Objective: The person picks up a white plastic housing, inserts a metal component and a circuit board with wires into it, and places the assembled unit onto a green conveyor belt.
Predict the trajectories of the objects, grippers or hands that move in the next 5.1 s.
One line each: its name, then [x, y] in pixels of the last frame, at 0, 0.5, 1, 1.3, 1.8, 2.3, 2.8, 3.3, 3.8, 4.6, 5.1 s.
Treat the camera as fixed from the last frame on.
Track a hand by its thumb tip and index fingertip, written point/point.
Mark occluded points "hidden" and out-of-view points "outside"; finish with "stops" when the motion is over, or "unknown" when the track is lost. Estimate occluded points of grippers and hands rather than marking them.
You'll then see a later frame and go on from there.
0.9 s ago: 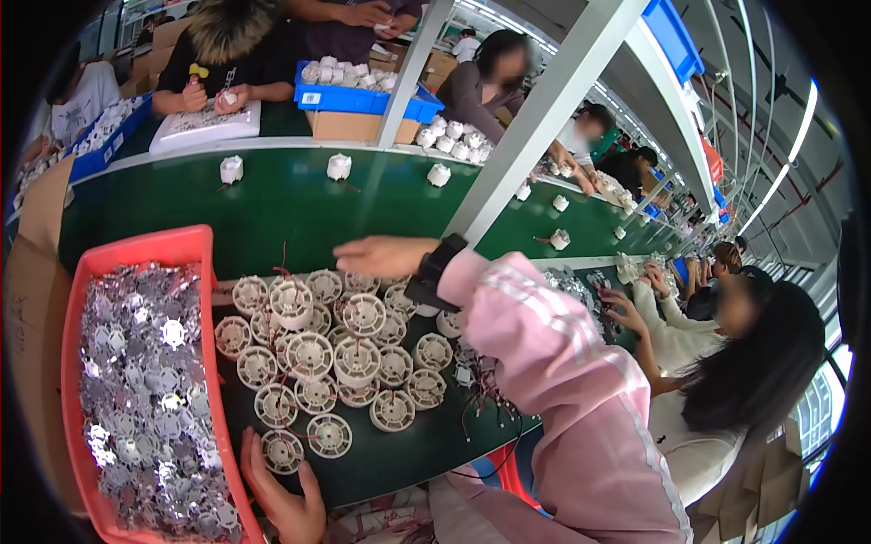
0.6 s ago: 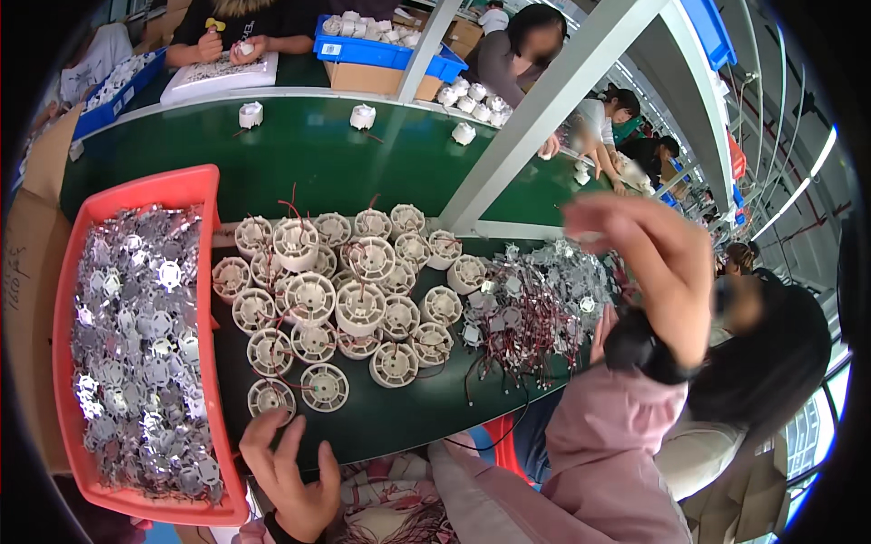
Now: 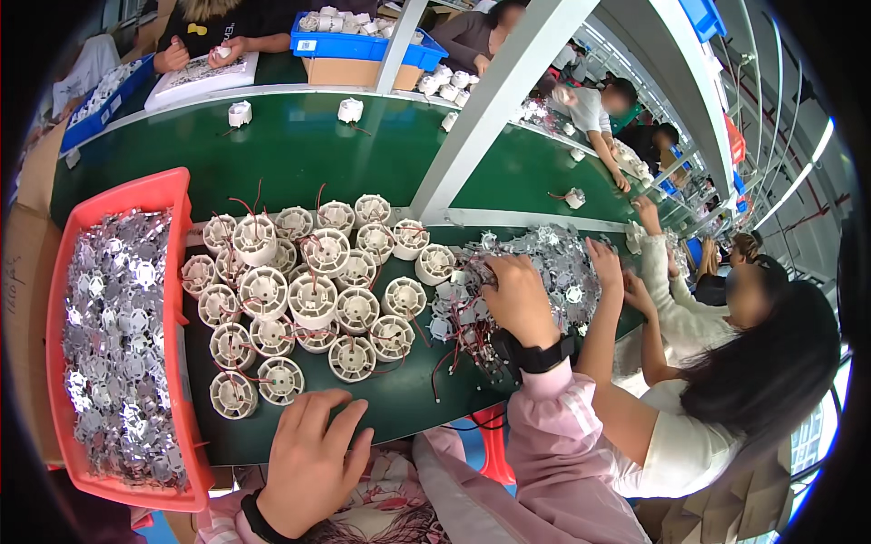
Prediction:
metal plate component with square board: hidden [491, 273] [572, 271] [406, 434] [386, 457] [328, 444] [325, 443] [322, 442] [319, 440] [251, 442] [284, 449]
white round plastic housing: [350, 110] [350, 110] [350, 110] [350, 110] [350, 110] [350, 110] [347, 120] [345, 129] [280, 103] [382, 384] [378, 302]
white round plastic housing: [240, 114] [240, 114] [240, 114] [240, 114] [240, 114] [240, 114] [240, 114] [315, 112] [206, 74] [279, 421] [240, 347]
left hand: [360, 437]/[359, 408] [372, 421]/[371, 388] [398, 412]/[393, 365] [416, 460]/[421, 450] [375, 474]/[368, 480] [318, 461]/[308, 465] [318, 462]/[305, 466] [314, 449]/[309, 450] [315, 456]/[321, 451] [346, 445]/[282, 383] [258, 359]/[214, 328]
right hand: [487, 283]/[486, 258] [485, 283]/[499, 263] [546, 266]/[552, 234] [409, 457]/[374, 404] [392, 483]/[355, 434] [363, 74]/[375, 51] [398, 127]/[416, 107] [333, 133]/[336, 108] [265, 107]/[261, 65] [365, 424]/[446, 317] [380, 326]/[395, 276]

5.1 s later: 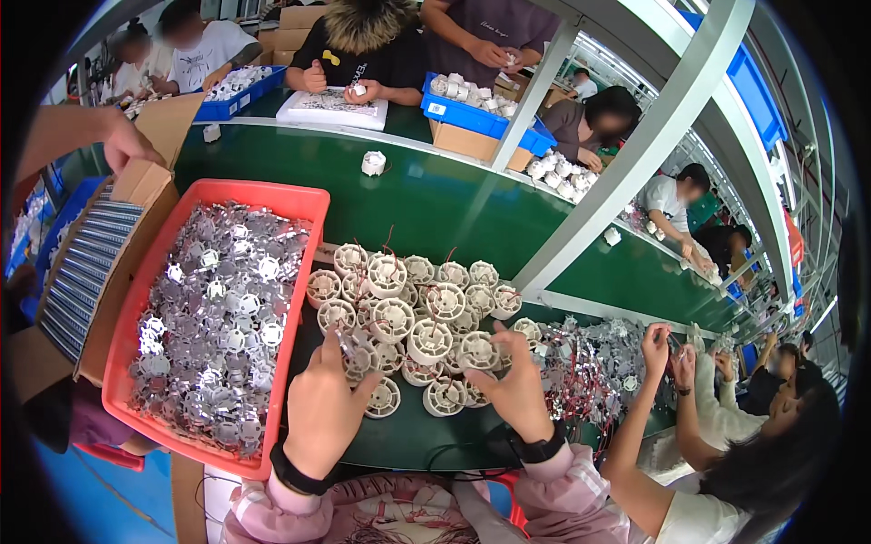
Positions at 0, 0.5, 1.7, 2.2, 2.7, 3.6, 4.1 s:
metal plate component with square board: [380, 446] [426, 456] [431, 470] [417, 477] [417, 475] [466, 458] [439, 471]
white round plastic housing: [380, 397] [380, 397] [380, 397] [380, 397] [380, 397] [382, 394] [416, 428]
left hand: [366, 372]/[334, 335] [394, 452]/[412, 445] [412, 475]/[418, 485] [404, 473]/[405, 481] [402, 469]/[410, 471] [375, 432]/[382, 413] [407, 441]/[408, 421]
right hand: [471, 374]/[496, 336] [489, 476]/[531, 422] [436, 498]/[420, 448] [427, 501]/[411, 450] [428, 495]/[413, 452] [462, 483]/[459, 439] [444, 492]/[432, 453]

